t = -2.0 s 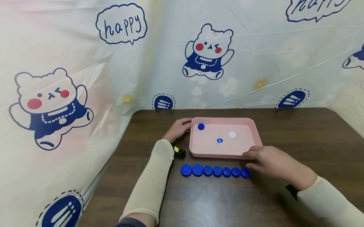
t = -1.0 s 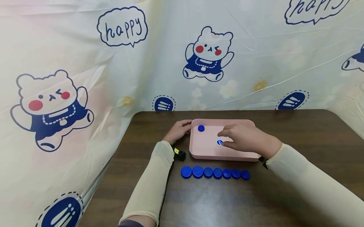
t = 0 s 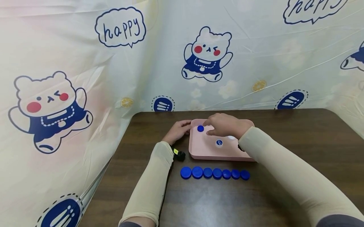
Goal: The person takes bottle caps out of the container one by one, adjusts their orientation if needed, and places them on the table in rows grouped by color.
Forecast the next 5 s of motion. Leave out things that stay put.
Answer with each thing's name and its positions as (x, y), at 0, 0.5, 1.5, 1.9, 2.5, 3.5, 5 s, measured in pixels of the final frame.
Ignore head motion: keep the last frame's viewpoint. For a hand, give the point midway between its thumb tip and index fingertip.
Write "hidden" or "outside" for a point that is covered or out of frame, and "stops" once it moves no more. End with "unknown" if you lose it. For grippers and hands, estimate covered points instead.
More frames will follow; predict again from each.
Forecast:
blue bottle cap: (200, 129) (200, 129) (199, 129) (199, 129) (199, 130) (202, 130) (214, 135)
right hand: (199, 131) (195, 130) (190, 128) (189, 128) (191, 131) (195, 132) (206, 139)

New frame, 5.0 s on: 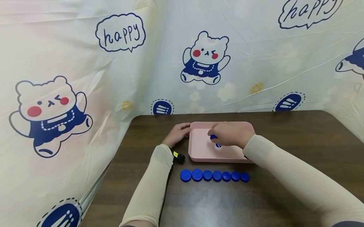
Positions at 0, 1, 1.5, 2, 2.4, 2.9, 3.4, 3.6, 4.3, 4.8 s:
blue bottle cap: (213, 137) (228, 144) (235, 148) (242, 155) (249, 159) (251, 164) (247, 168) (245, 168) (245, 171) (249, 173)
right hand: (205, 142) (219, 147) (227, 151) (234, 158) (241, 162) (244, 167) (246, 169) (245, 172) (241, 172) (247, 173)

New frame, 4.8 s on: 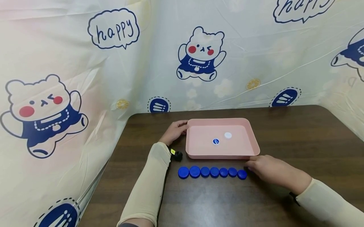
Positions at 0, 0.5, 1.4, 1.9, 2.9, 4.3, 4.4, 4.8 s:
blue bottle cap: (246, 169) (250, 171) (251, 173) stops
right hand: (243, 169) (243, 173) (243, 177) (243, 176) (227, 150) (209, 140) stops

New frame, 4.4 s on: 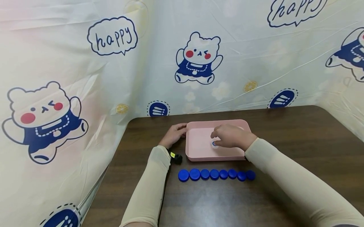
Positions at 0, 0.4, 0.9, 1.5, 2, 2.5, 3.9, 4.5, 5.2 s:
white cap with blue logo: (214, 144) (215, 144) (215, 143) (214, 143) (214, 143) (214, 143) (213, 141) (206, 150) (197, 160)
right hand: (208, 142) (207, 143) (209, 146) (207, 146) (208, 146) (207, 144) (205, 146) (198, 153) (189, 163)

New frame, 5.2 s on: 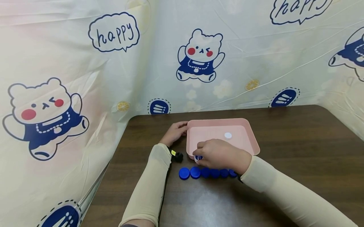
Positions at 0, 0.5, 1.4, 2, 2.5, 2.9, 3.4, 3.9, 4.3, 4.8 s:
white cap with blue logo: (198, 158) (193, 166) (183, 181) (181, 190) stops
right hand: (190, 161) (186, 169) (178, 185) (177, 193) (177, 197) (176, 197) (177, 197) (177, 196) (186, 189) (196, 183)

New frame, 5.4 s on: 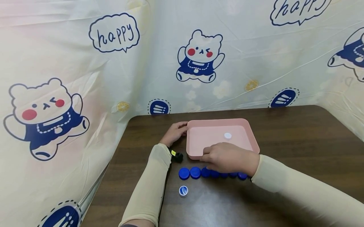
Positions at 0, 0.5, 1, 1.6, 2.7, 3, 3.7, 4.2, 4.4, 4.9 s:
right hand: (199, 166) (203, 155) (209, 147) (214, 140) (220, 138) (220, 139) (221, 142) stops

